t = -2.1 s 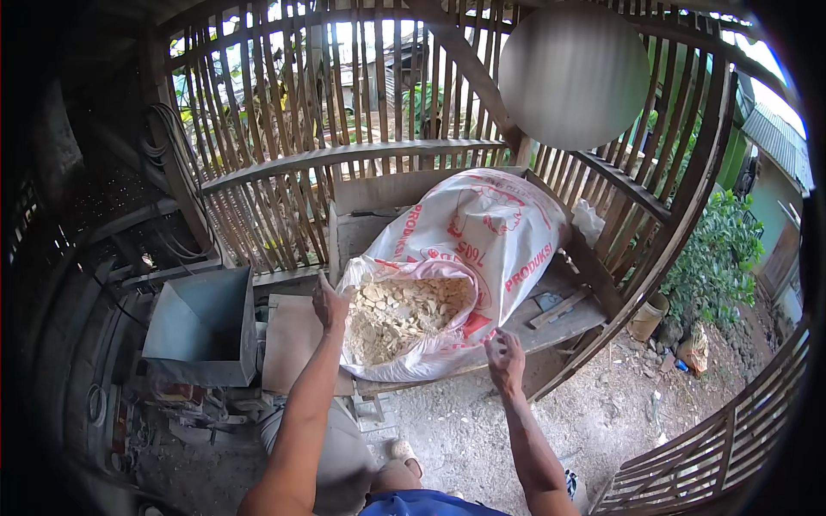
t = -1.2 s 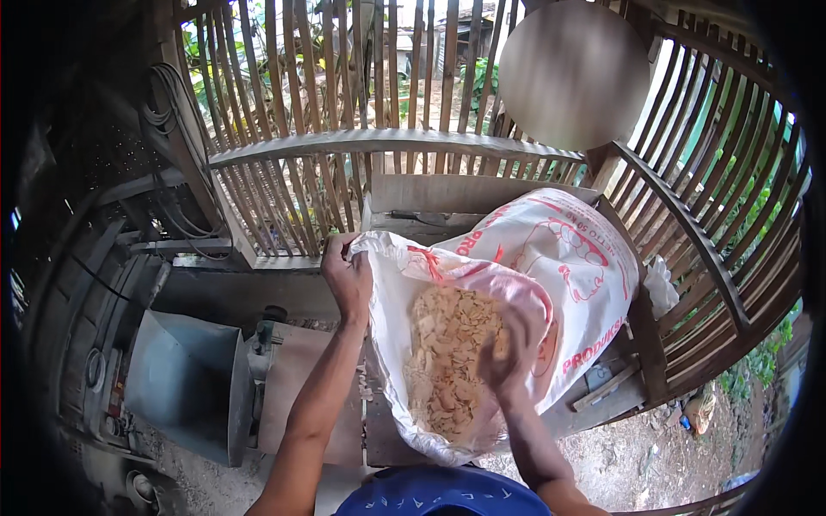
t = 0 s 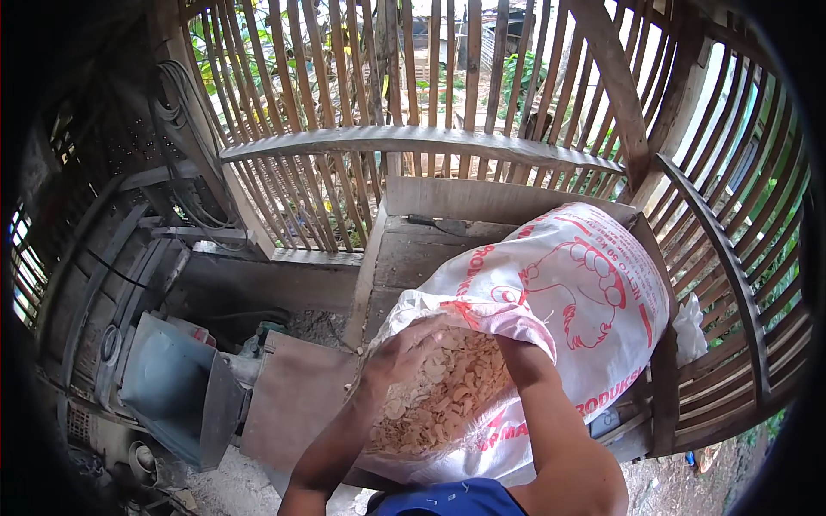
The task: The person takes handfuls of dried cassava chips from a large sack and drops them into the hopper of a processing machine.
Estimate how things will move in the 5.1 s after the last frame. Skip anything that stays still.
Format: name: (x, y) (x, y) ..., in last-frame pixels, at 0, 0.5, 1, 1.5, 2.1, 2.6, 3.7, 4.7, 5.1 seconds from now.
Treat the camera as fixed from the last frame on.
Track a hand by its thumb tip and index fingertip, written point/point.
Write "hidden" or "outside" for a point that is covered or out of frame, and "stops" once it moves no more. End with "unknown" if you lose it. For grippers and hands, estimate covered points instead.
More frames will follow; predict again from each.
white woven sack with red print: (516, 338) (518, 345) (498, 349) stops
handful of dried cassava chips: hidden hidden (412, 378) (402, 365) (375, 357) (147, 331) (176, 368) hidden hidden
left hand: (437, 338)/(439, 315) (431, 305)/(420, 283) (397, 374)/(384, 358) (388, 376)/(386, 365) (360, 366)/(349, 349) (116, 335)/(118, 319) (169, 373)/(164, 366) (173, 378)/(167, 365) (166, 374)/(168, 368)
right hand: (493, 324)/(499, 308) (425, 380)/(440, 349) (401, 416)/(419, 354) (404, 381)/(405, 371) (375, 373)/(380, 350) (142, 333)/(144, 311) (184, 374)/(169, 354) (173, 379)/(185, 357) (171, 351)/(178, 345)

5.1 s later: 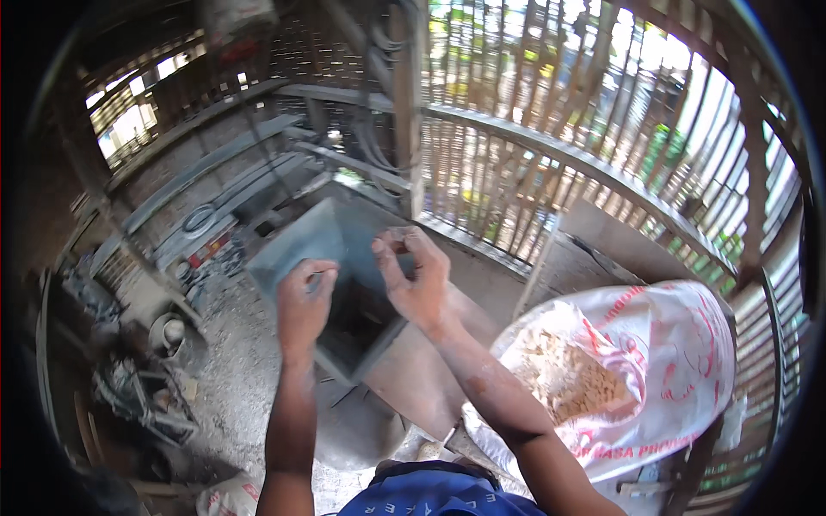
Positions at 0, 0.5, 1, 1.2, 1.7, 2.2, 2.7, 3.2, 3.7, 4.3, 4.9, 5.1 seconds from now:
white woven sack with red print: (607, 378) (609, 383) (623, 382) (616, 378) (614, 382) (627, 374) (639, 371) (643, 376) (624, 371) (611, 380) (590, 381) (596, 385)
left hand: (324, 274)/(327, 269) (458, 391)/(465, 383) (549, 461)/(551, 441) (535, 471)/(533, 467) (585, 422)/(579, 404) (623, 352)/(619, 353) (641, 370)/(636, 363) (572, 394)/(574, 378) (656, 324)/(638, 333) (614, 403)/(611, 376) (514, 449)/(518, 438) (535, 385)/(549, 357)
right hand: (374, 251)/(383, 249) (579, 374)/(588, 362) (604, 381)/(614, 371) (596, 387)/(607, 379) (594, 404)/(599, 403) (673, 402)/(691, 400) (674, 353)/(687, 341) (638, 380)/(628, 401) (674, 395)/(661, 401) (593, 387)/(621, 376) (603, 376)/(624, 360) (578, 375)/(598, 361)

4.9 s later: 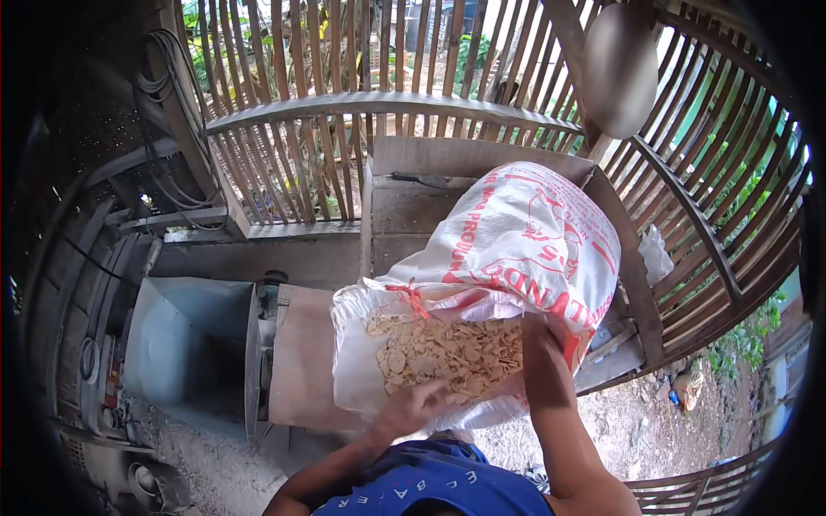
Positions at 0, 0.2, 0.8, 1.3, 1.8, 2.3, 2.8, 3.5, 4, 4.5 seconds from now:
white woven sack with red print: (484, 297) (491, 298) (496, 286) (531, 257) (518, 280) (517, 270) (522, 269) (513, 277) (517, 271) (519, 276)
left hand: (447, 398)/(446, 384) (425, 334)/(422, 301) (445, 265)/(441, 204) (481, 184)/(474, 134) (474, 244)/(449, 185) (468, 266)/(444, 234) (431, 234)/(437, 244) (387, 201)/(381, 193) (469, 383)/(466, 374) (448, 397)/(451, 396)
right hand: (493, 286)/(507, 261) (467, 298)/(481, 274) (526, 349)/(561, 309) (583, 331)/(611, 296) (554, 328)/(584, 317) (546, 245)/(544, 240) (589, 260)/(592, 245) (519, 376)/(550, 354) (580, 265)/(573, 258) (609, 271)/(601, 260)

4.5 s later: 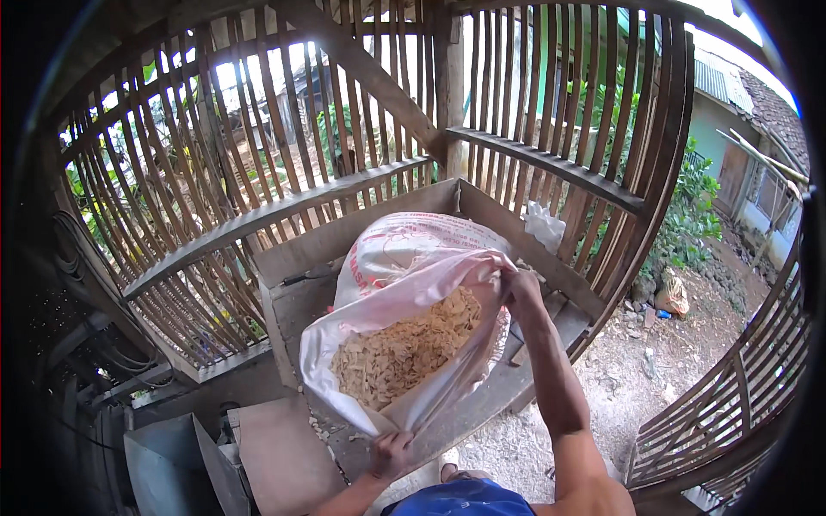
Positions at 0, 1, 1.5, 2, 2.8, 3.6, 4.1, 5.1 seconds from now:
white woven sack with red print: (413, 320) (431, 319) (426, 326) (415, 327) (427, 329) (373, 363) (365, 374) (365, 374)
left hand: (412, 446)/(413, 445) (431, 290)/(422, 277) (385, 296)/(373, 267) (335, 304)/(338, 315) (325, 362)/(334, 367) (257, 380)/(257, 379) (365, 479)/(328, 447) (307, 420)/(287, 419)
right hand: (497, 271)/(485, 266) (492, 296)/(500, 291) (422, 274)/(423, 284) (368, 313)/(370, 283) (472, 350)/(483, 342) (442, 385)/(434, 381) (362, 421)/(355, 383) (330, 430)/(328, 371)

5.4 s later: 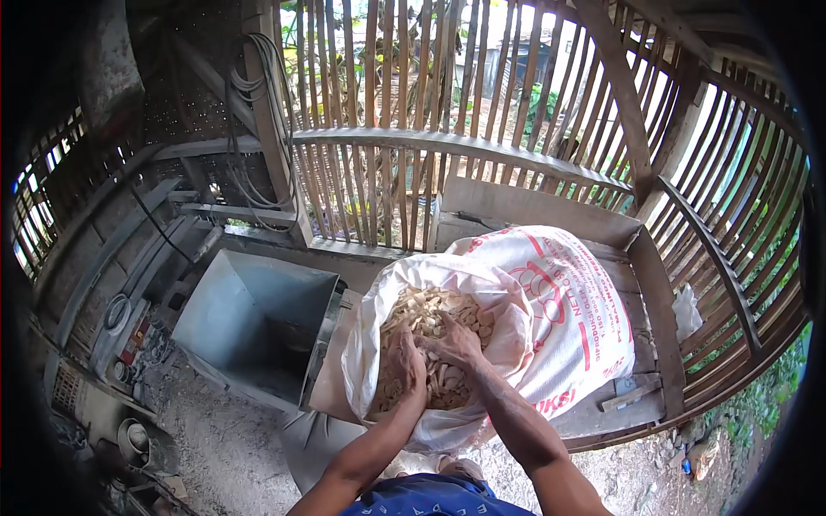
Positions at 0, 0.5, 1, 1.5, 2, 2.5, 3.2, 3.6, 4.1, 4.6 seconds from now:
handful of dried cassava chips: (429, 348) (439, 311) (365, 233) (251, 290) (247, 299) (246, 306) (256, 309) (262, 309) (266, 315) hidden
left hand: (405, 325)/(405, 321) (426, 315)/(421, 302) (337, 239)/(328, 216) (238, 281)/(225, 271) (235, 298)/(218, 283) (225, 294)/(217, 297) (243, 305)/(239, 306) (252, 302)/(251, 296) (257, 309)/(256, 300) (306, 364)/(302, 350)
right hand: (415, 341)/(439, 312) (435, 316)/(450, 300) (355, 240)/(362, 220) (247, 294)/(255, 269) (249, 306)/(254, 274) (245, 307)/(250, 285) (257, 311)/(253, 293) (267, 307)/(256, 297) (278, 299)/(264, 299) (452, 315)/(446, 302)

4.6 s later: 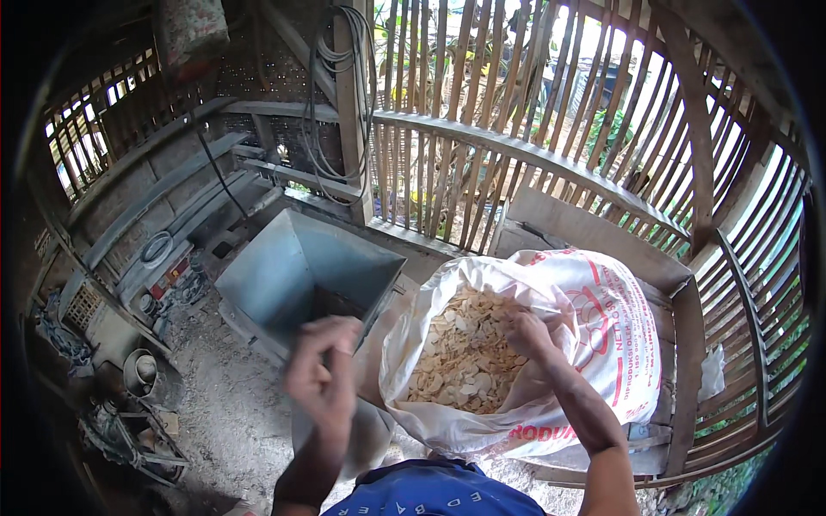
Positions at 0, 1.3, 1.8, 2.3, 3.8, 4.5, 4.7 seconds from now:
handful of dried cassava chips: hidden (458, 319) (469, 288) (294, 235) (293, 274) (293, 282) (307, 291)
left hand: (355, 339)/(356, 325) (452, 322)/(441, 314) (468, 298)/(455, 281) (282, 233)/(268, 218) (291, 282)/(282, 274) (294, 284)/(282, 265) (300, 286)/(288, 266)
right hand: (499, 323)/(495, 308) (465, 311)/(454, 313) (477, 290)/(465, 283) (294, 222)/(292, 227) (299, 277)/(302, 261) (305, 275)/(303, 268) (313, 271)/(304, 264)

